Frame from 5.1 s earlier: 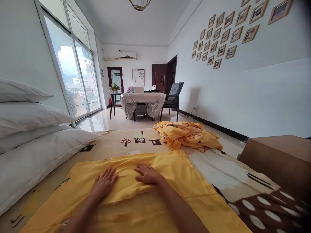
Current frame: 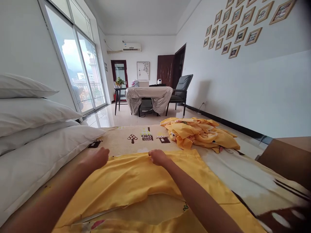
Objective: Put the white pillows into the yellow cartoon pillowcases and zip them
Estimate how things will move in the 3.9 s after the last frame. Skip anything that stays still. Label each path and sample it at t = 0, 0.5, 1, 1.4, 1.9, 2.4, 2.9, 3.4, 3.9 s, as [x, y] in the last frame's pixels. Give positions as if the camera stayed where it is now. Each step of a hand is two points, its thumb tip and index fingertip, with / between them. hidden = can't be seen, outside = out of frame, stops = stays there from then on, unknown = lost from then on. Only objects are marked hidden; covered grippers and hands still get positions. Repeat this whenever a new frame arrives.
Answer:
yellow cartoon pillowcase: [141, 197] [141, 184] [140, 184] [141, 181] [145, 186] [144, 190] [145, 188] [144, 195] [146, 202]
left hand: [112, 155]/[112, 159] [155, 197]/[158, 194] [149, 188]/[149, 188] [149, 187]/[152, 186] [134, 174]/[135, 169] [101, 174]/[104, 164] [105, 171]/[104, 162] [140, 177]/[141, 169] [73, 195]/[76, 184]
right hand: [153, 161]/[151, 160] [147, 158]/[147, 157] [146, 154]/[145, 155] [145, 154]/[144, 155] [143, 167]/[142, 158] [176, 160]/[174, 152] [174, 163]/[172, 155] [147, 176]/[145, 169] [204, 179]/[200, 170]

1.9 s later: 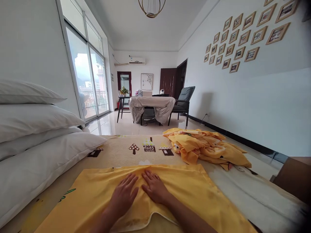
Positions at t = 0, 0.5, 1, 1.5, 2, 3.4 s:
yellow cartoon pillowcase: [146, 206] [145, 211] [146, 209] [145, 217] [147, 227] [150, 231]
left hand: [135, 190]/[136, 184] [99, 187]/[103, 176] [104, 184]/[103, 174] [141, 195]/[142, 184] [66, 212]/[71, 198] [149, 214]/[151, 193]
right hand: [144, 182]/[144, 172] [181, 177]/[179, 167] [178, 179]/[177, 169] [149, 194]/[147, 184] [214, 202]/[209, 190] outside

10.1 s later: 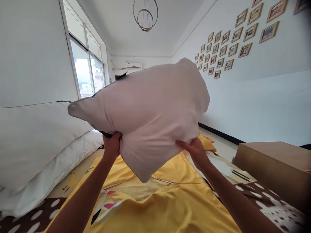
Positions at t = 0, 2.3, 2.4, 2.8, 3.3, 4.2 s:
white pillow with navy trim: [148, 113] [188, 152] [185, 152] [181, 150] stops
right hand: [175, 140]/[177, 129] [138, 175]/[137, 166] [138, 173]/[137, 166] [140, 163]/[140, 163] [143, 167]/[140, 160] [141, 167]/[138, 158]

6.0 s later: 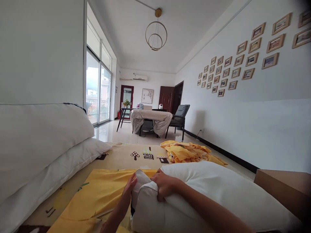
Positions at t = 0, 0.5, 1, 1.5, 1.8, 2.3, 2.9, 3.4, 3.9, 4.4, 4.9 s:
white pillow with navy trim: [207, 197] [203, 196] [202, 197] [201, 198] [203, 199] [201, 200] [190, 197] [192, 194] [205, 198] [209, 206] [194, 207]
left hand: [135, 177]/[137, 173] [148, 195]/[143, 179] [141, 196]/[139, 178] [148, 194]/[137, 174] [146, 190]/[135, 175] [146, 195]/[140, 184] [146, 196]/[143, 195] [146, 199]/[146, 201] [152, 211]/[146, 193] [126, 215]/[132, 219] outside
right hand: [159, 202]/[154, 192] [156, 197]/[144, 184] [157, 201]/[145, 186] [157, 202]/[144, 186] [157, 201]/[144, 184] [158, 205]/[149, 191] [172, 230]/[152, 184] [167, 209]/[148, 182] [166, 214]/[159, 196] [178, 208]/[165, 186] [161, 194]/[155, 186]

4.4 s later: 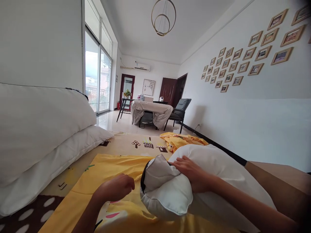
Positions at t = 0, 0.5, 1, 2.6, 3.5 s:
yellow cartoon pillowcase: [121, 204] [121, 204] [111, 192] [100, 183] [128, 201]
white pillow with navy trim: [207, 184] [193, 185] [187, 183] [179, 185] [200, 192]
left hand: [133, 189]/[138, 192] [143, 226]/[134, 220] [120, 183]/[125, 178] [127, 166]/[129, 169] [133, 174]/[133, 177]
right hand: [179, 185]/[167, 168] [163, 174]/[158, 169] [158, 183]/[149, 173] [150, 180]/[144, 176] [148, 183]/[145, 170]

